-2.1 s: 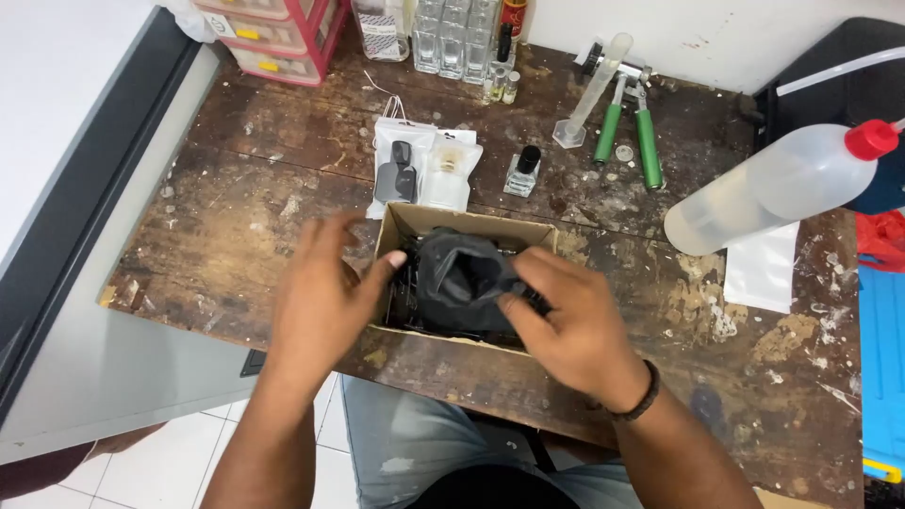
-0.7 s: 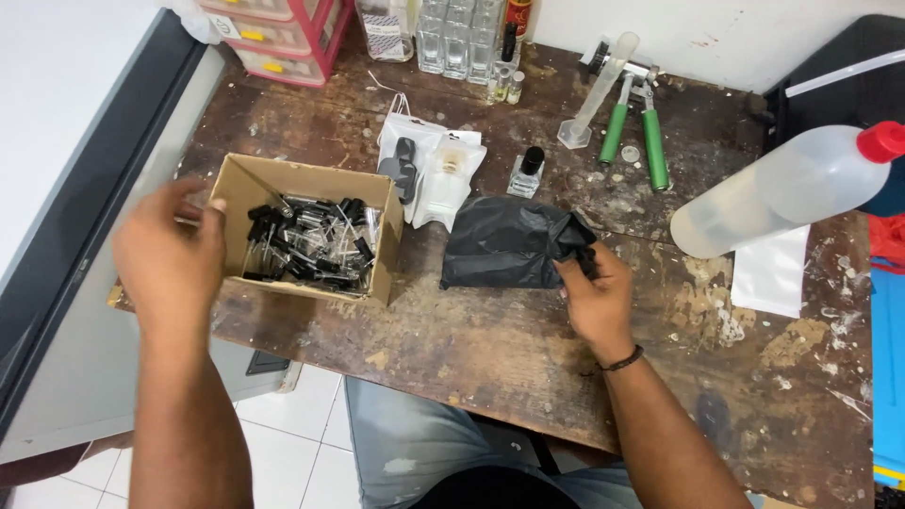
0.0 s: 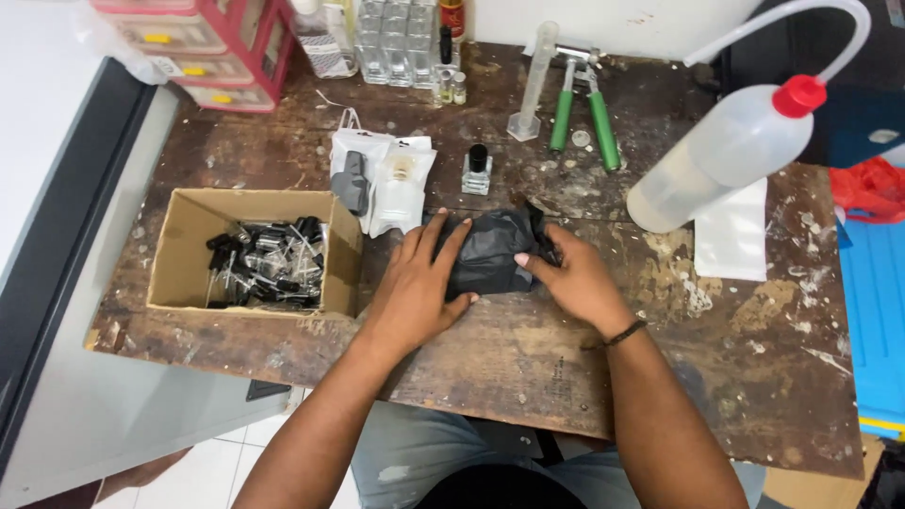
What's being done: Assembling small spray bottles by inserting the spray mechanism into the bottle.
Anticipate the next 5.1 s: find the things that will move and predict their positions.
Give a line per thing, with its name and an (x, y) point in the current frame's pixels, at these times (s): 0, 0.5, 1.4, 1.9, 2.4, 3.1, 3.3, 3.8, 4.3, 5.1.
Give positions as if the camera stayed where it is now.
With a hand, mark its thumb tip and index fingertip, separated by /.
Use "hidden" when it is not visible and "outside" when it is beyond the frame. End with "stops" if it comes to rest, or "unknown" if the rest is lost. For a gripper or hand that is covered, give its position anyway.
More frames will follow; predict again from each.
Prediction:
black plastic bag: (491, 252) (495, 262) (470, 276) (457, 288) (455, 285) (487, 244) (476, 248) (452, 269) (452, 267) (444, 272)
slim spray vial with black cap: hidden (572, 244) (578, 231) (582, 222) stops
left hand: (469, 299)/(467, 221) (472, 314)/(460, 247) (467, 344)/(429, 256) (469, 354)/(402, 269) (432, 334)/(406, 285) (444, 264)/(430, 243) (416, 263)/(416, 239) (399, 325)/(392, 274) (435, 315)/(443, 276) (466, 324)/(432, 257)
right hand: (520, 257)/(528, 235) (570, 226)/(565, 192) (531, 237)/(517, 228) (497, 279)/(491, 248) (507, 286)/(486, 249) (546, 267)/(530, 227) (546, 270)/(533, 228) (540, 279)/(517, 221) (561, 283)/(541, 249) (499, 296)/(485, 270)

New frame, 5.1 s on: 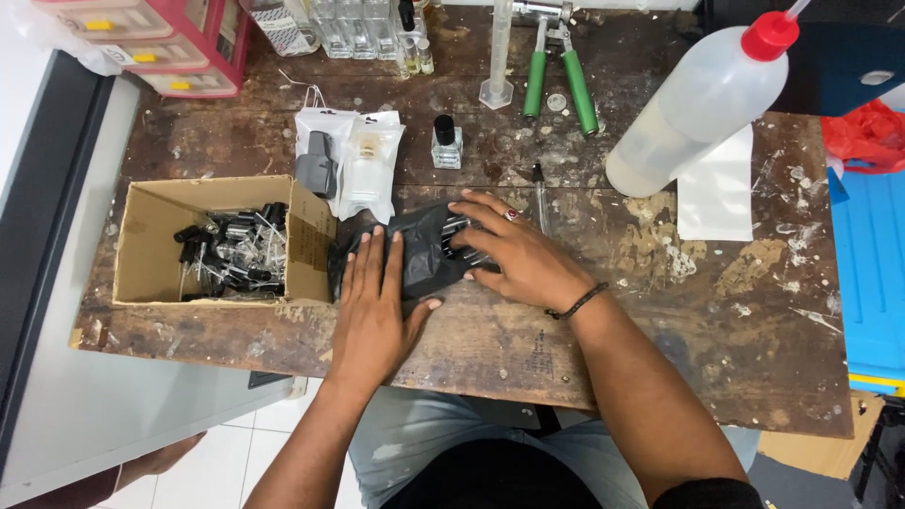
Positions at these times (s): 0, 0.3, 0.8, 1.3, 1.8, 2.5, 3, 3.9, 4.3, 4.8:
black plastic bag: (414, 252) (411, 255) (443, 242) (452, 239) (456, 251) (434, 253) (420, 277) (409, 257) (406, 238) (381, 254)
slim spray vial with black cap: hidden hidden hidden hidden hidden hidden (517, 251) (517, 251) (533, 247) (532, 240)
left hand: (440, 303)/(399, 236) (421, 308)/(368, 255) (412, 305)/(386, 247) (406, 287)/(389, 251) (406, 302)/(402, 295) (370, 280)/(365, 269) (357, 330)/(356, 301) (419, 295)/(392, 270) (430, 276)/(426, 249) (497, 259)/(484, 251)
right hand: (473, 273)/(456, 247) (487, 266)/(461, 232) (510, 259)/(487, 211) (533, 239)/(510, 199) (398, 340)/(387, 281) (414, 364)/(411, 349) (430, 368)/(423, 344) (548, 240)/(548, 222) (568, 244)/(558, 226) (562, 242)/(556, 226)

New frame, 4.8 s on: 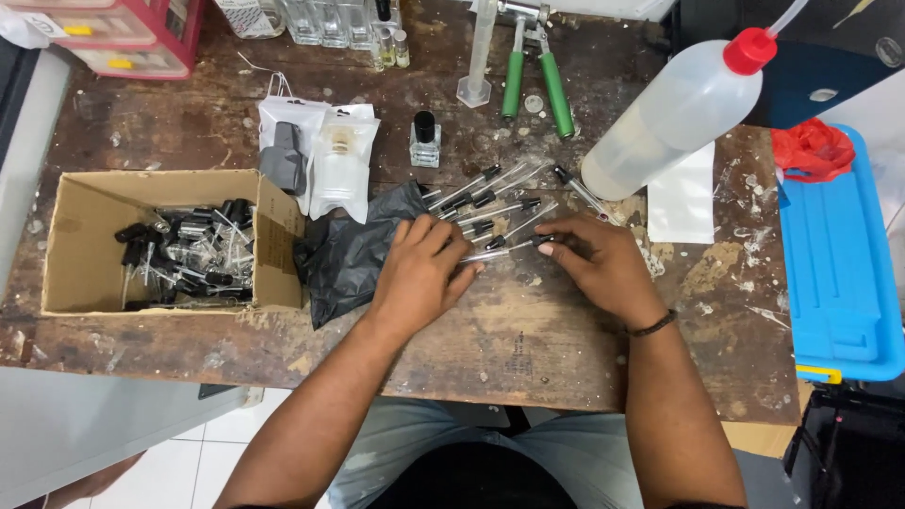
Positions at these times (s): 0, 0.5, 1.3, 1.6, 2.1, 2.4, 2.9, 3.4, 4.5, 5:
slim spray vial with black cap: (518, 246) (492, 254) (493, 256) (492, 250) (491, 243) (493, 245) (494, 246) (522, 209) (550, 166) (550, 166)
slim spray vial with black cap: hidden (531, 279) (531, 279) (531, 279) (558, 212) (559, 201) (564, 199) (562, 169) stops
left hand: (477, 264)/(465, 256) (483, 260)/(478, 253) (489, 263)/(471, 263) (484, 260)/(476, 255) (483, 256)/(472, 254) (484, 259)/(476, 250) (484, 261)/(478, 252) (512, 232)/(511, 224) (502, 182)/(502, 169) (490, 227)/(490, 210)
right hand: (543, 246)/(537, 231) (524, 252)/(522, 243) (520, 250)/(518, 239) (570, 274)/(556, 247) (572, 245)/(581, 231) (570, 225)/(582, 213) (574, 214)/(595, 212) (556, 212)/(571, 204) (549, 235)/(562, 223) (541, 212)/(535, 198)

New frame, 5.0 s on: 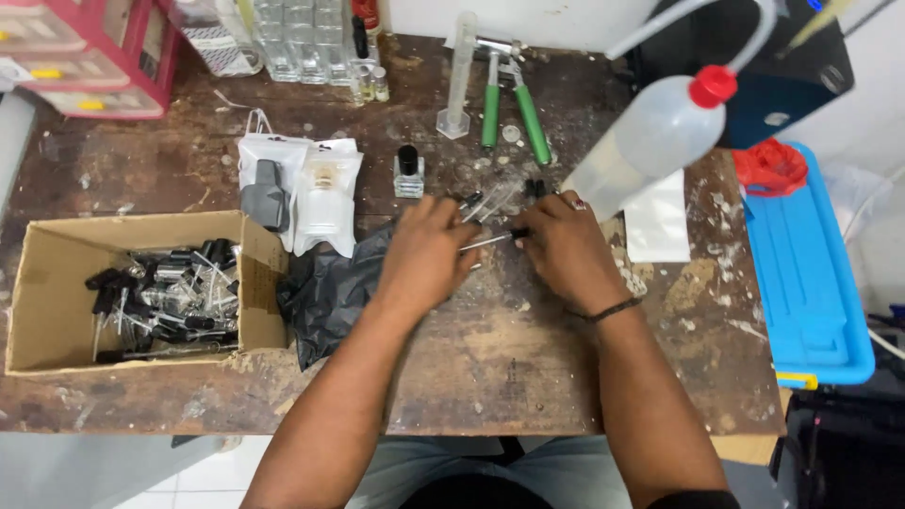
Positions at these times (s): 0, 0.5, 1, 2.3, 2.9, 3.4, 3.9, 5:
slim spray vial with black cap: (491, 240) (493, 229) (505, 222) (520, 200) stops
slim spray vial with black cap: hidden hidden hidden (488, 210) (491, 212) (500, 200) (513, 197) (513, 197)
slim spray vial with black cap: hidden hidden hidden hidden hidden hidden (472, 217) (476, 194)
slim spray vial with black cap: (465, 205) (465, 205) (465, 205) (453, 200) (442, 218) (451, 202) (451, 190) (451, 190)
left hand: (476, 258)/(475, 242) (485, 239)/(486, 229) (493, 234)/(494, 226) (466, 233)/(459, 226) (471, 218)/(471, 198) (445, 222)/(443, 212) (459, 230)/(449, 219) (435, 184)/(430, 159)
right hand: (525, 241)/(518, 227) (518, 225)/(515, 217) (531, 225)/(526, 207) (506, 250)/(516, 232) (516, 227)/(517, 213) (492, 236)/(496, 232) (502, 224)/(504, 205) (538, 211)/(524, 205)

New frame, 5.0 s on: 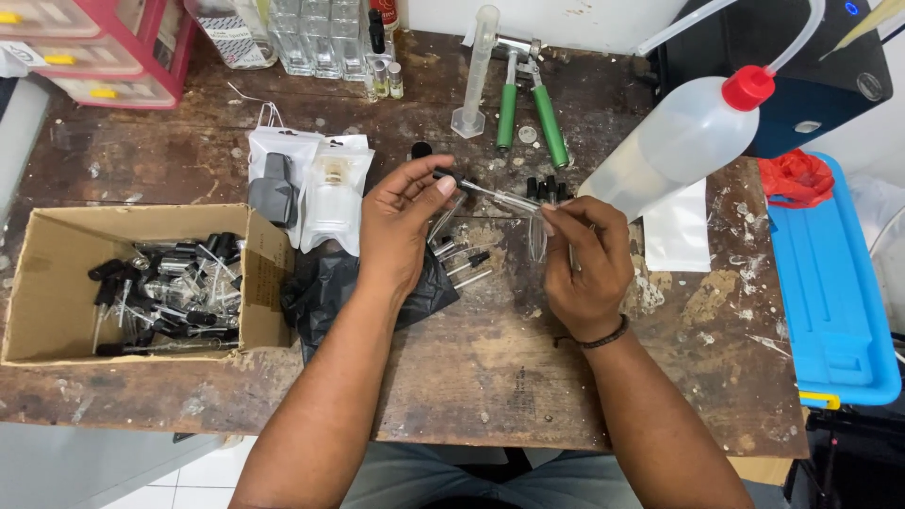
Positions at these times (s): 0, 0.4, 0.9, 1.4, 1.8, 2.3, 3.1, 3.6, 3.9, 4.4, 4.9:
slim spray vial with black cap: (492, 194) (506, 209) (513, 215) (512, 214) (515, 214) (521, 212) (512, 215) stops
left hand: (450, 182)/(446, 156) (473, 199)/(469, 168) (481, 213)/(476, 163) (477, 205)/(474, 190) (493, 210)/(487, 210) (476, 205)/(486, 204) (486, 211)/(484, 210) (483, 211)/(476, 215) (481, 210)/(474, 216) (484, 213)/(475, 221) (493, 226)/(485, 235)
right hand: (557, 213)/(543, 206) (530, 231)/(541, 223) (536, 224)/(541, 219) (536, 230)/(541, 221) (540, 226)/(546, 217) (535, 230)/(553, 224) (533, 239)/(542, 243) (535, 235)/(542, 244) (532, 238)/(538, 242) (536, 225)/(535, 211) (541, 227)/(534, 203)

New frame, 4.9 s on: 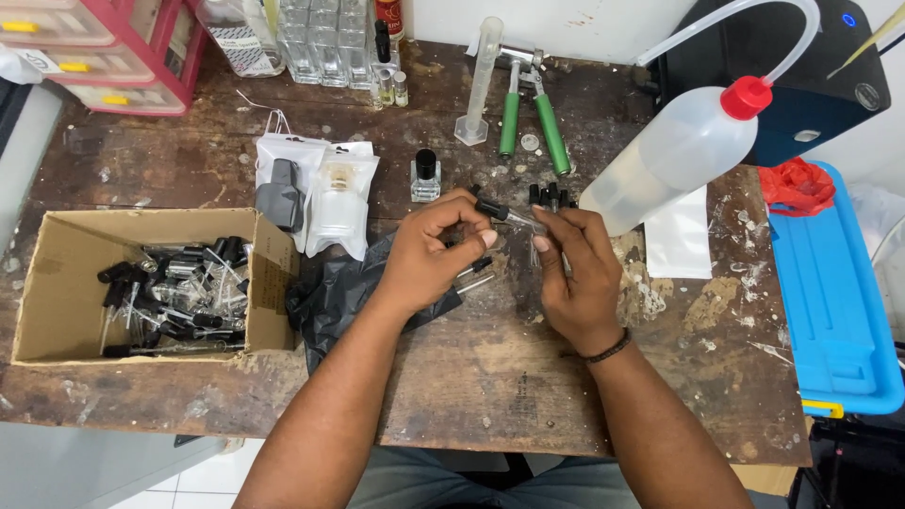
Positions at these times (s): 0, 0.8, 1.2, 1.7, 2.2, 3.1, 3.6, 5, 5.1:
slim spray vial with black cap: (515, 218) (524, 238) (525, 235) (527, 235) (533, 234) (513, 246) (514, 252) (505, 227) (506, 228)
left hand: (495, 230)/(487, 240) (498, 250)/(491, 262) (493, 234)/(488, 257) (492, 221)/(486, 243) (483, 221)/(478, 194) (519, 241)/(509, 228) (520, 250)/(514, 235) (493, 218)/(503, 214) (494, 219)/(503, 211)
right hand: (542, 231)/(536, 209) (537, 252)/(526, 205) (537, 249)/(523, 202) (535, 248)/(524, 196) (542, 247)/(538, 192) (551, 229)/(538, 236) (551, 237)/(543, 242) (517, 253)/(512, 244) (512, 253)/(504, 249)

